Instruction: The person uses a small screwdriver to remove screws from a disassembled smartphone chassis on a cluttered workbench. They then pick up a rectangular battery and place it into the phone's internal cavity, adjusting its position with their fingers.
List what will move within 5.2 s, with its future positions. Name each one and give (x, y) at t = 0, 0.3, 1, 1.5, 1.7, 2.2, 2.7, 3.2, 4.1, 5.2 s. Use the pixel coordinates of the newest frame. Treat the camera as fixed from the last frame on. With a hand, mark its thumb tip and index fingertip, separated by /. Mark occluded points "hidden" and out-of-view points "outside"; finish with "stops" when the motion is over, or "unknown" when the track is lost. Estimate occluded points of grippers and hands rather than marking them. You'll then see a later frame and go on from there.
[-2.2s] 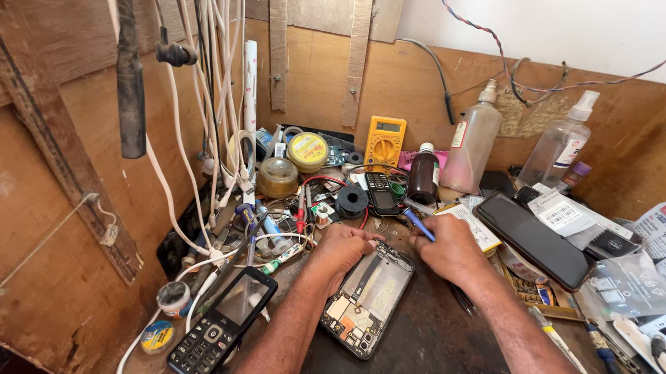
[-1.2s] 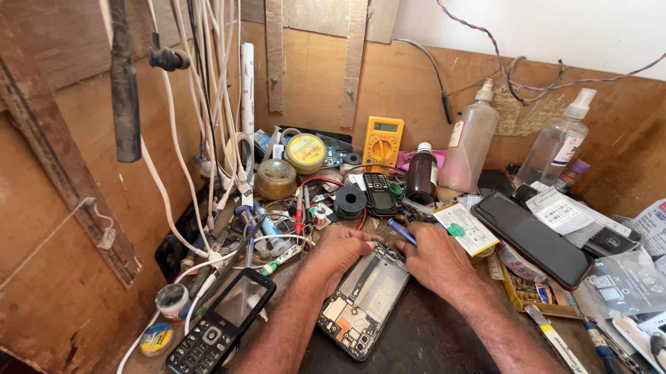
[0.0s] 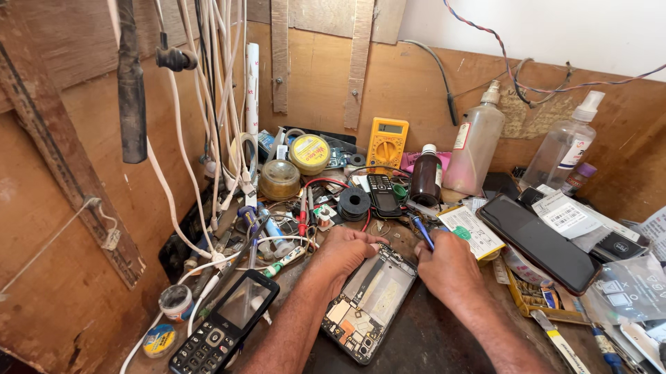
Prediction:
blue precision screwdriver: (424, 232) (418, 221) (415, 217) (400, 211) (396, 213) (412, 233) (420, 228) (423, 227) (404, 232) (414, 229)
right hand: (419, 249)/(426, 251) (411, 239)/(417, 235) (409, 228)/(412, 224) (400, 225)/(406, 218) (399, 228)/(408, 223) (410, 245)/(419, 242) (409, 244)/(416, 240) (412, 239)/(420, 236) (395, 243)/(401, 241) (400, 240)/(401, 243)

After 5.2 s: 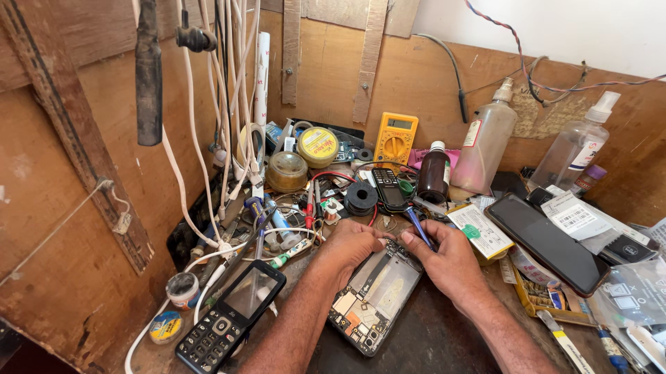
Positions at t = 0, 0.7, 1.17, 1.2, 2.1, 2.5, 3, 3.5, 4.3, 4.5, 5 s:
blue precision screwdriver: (419, 226) (439, 198) (433, 206) (434, 206) (426, 212) (429, 209) (429, 211) (428, 210) stops
opened smartphone chassis: (376, 296) (374, 284) (373, 278) (374, 277) (373, 277) (372, 268) (371, 271) (373, 273) stops
left hand: (384, 248)/(388, 246) (376, 239)/(386, 232) (376, 233)/(380, 232) (377, 232)/(381, 232) (379, 229)/(385, 228) (377, 223)/(387, 218) (373, 228)/(383, 224) (375, 229)/(380, 228) (379, 229)/(386, 227) stops
right hand: (404, 237)/(406, 240) (441, 191)/(439, 188) (431, 203)/(450, 179) (431, 203)/(450, 179) (425, 209)/(442, 185) (427, 204)/(448, 179) (428, 207)/(449, 182) (427, 205)/(449, 181) (425, 207)/(445, 183) stops

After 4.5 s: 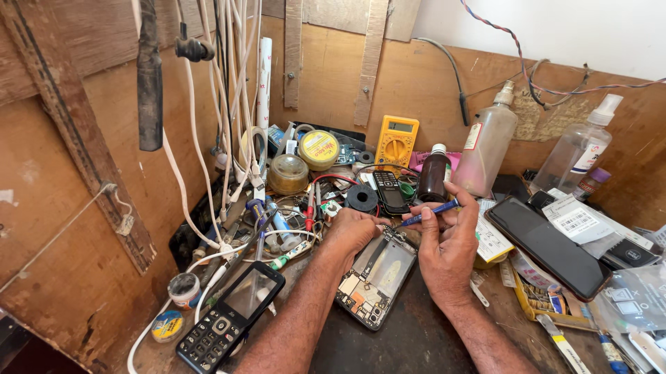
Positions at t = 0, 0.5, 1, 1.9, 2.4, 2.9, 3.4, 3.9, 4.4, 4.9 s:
blue precision screwdriver: (425, 215) (424, 215) (425, 216) (421, 214) (415, 209) stops
right hand: (426, 210)/(444, 184) (425, 210)/(444, 186) (424, 211)/(442, 186) (411, 207)/(432, 200) (408, 211)/(417, 199) (402, 205)/(422, 195) (404, 208)/(421, 198) (402, 211)/(413, 195) (398, 207)/(421, 197) (401, 209)/(415, 197)

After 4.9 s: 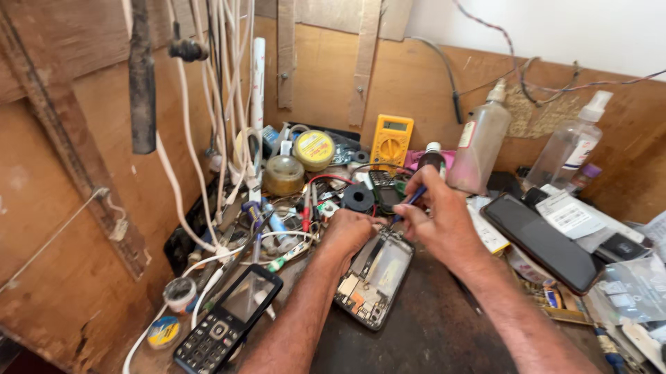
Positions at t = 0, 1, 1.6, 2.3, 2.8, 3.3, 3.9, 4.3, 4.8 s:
blue precision screwdriver: (408, 205) (407, 206) (408, 208) (409, 212) (462, 239) (475, 235) (470, 244) (455, 244) (445, 236)
opened smartphone chassis: (375, 278) (376, 279) (376, 280) (374, 279) (371, 274) (363, 271) (381, 225) (376, 259) (384, 255)
left hand: (376, 232)/(386, 224) (376, 234)/(384, 225) (380, 234)/(385, 224) (379, 231)/(385, 225) (375, 233)/(382, 222) (382, 223)/(378, 209) (344, 203)/(337, 199) (365, 265)/(369, 248) (385, 245)/(387, 231)
right hand: (397, 207)/(411, 195) (396, 209)/(407, 194) (392, 208)/(411, 198) (396, 205)/(415, 190) (450, 224)/(466, 211) (438, 232)/(442, 226) (430, 233)/(426, 242) (421, 238)/(414, 239) (423, 233)/(412, 243)

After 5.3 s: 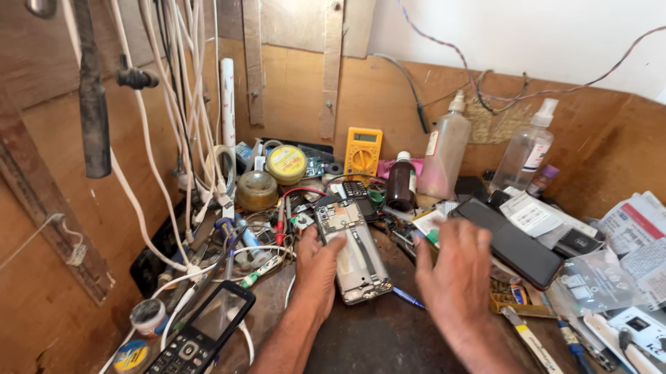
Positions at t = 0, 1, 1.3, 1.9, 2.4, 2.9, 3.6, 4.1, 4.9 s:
opened smartphone chassis: (353, 250) (360, 253) (359, 251) (349, 243) (350, 243) (355, 245) (359, 245) (367, 252) (371, 253)
white rectangular phone battery: (432, 225) (472, 196) (422, 215) (355, 247) (354, 249) (360, 249) (362, 250) (368, 259) (372, 261)
left hand: (341, 234)/(336, 221) (330, 226)/(342, 222) (326, 224)/(339, 219) (313, 219)/(337, 223) (314, 220)/(338, 214) (339, 230)/(339, 217) (356, 241)/(347, 220) (365, 249)/(357, 223) (370, 251)/(360, 226)
right hand: (417, 239)/(436, 223) (505, 197)/(492, 199) (453, 210)/(420, 205) (356, 263)/(366, 229) (353, 270)/(362, 237) (402, 237)/(397, 223) (386, 258)/(385, 255) (387, 222)/(386, 218) (376, 224)/(381, 224)

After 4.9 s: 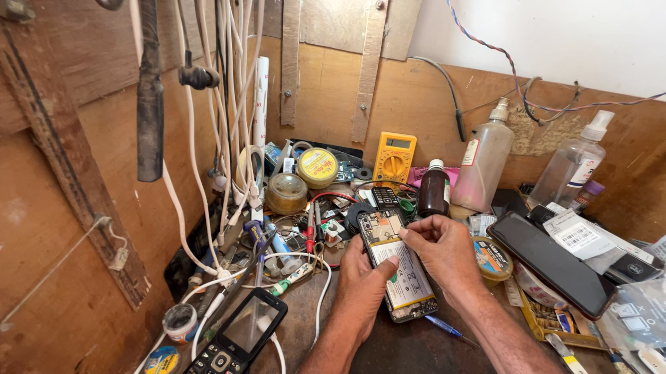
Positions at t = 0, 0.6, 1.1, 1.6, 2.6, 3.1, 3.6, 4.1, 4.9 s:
opened smartphone chassis: (398, 264) (397, 266) (391, 261) (386, 258) (386, 254) (384, 253) (384, 253) (382, 252) (389, 256)
white rectangular phone battery: (402, 273) (402, 274) (397, 269) (394, 264) (395, 262) (392, 260) (394, 260) (408, 267) (406, 256)
left hand: (396, 261)/(386, 234) (395, 261)/(385, 234) (389, 256)/(382, 233) (352, 237)/(372, 230) (354, 237)/(370, 229) (356, 237)/(374, 229) (357, 235)/(372, 228) (355, 237)/(370, 229) (360, 235)/(378, 227)
right hand: (403, 233)/(407, 233) (402, 237)/(405, 233) (412, 229)/(410, 230) (407, 286)/(408, 254) (393, 287)/(413, 256) (384, 283)/(420, 265) (383, 277)/(410, 257) (405, 265)/(414, 258) (416, 249)/(417, 245)

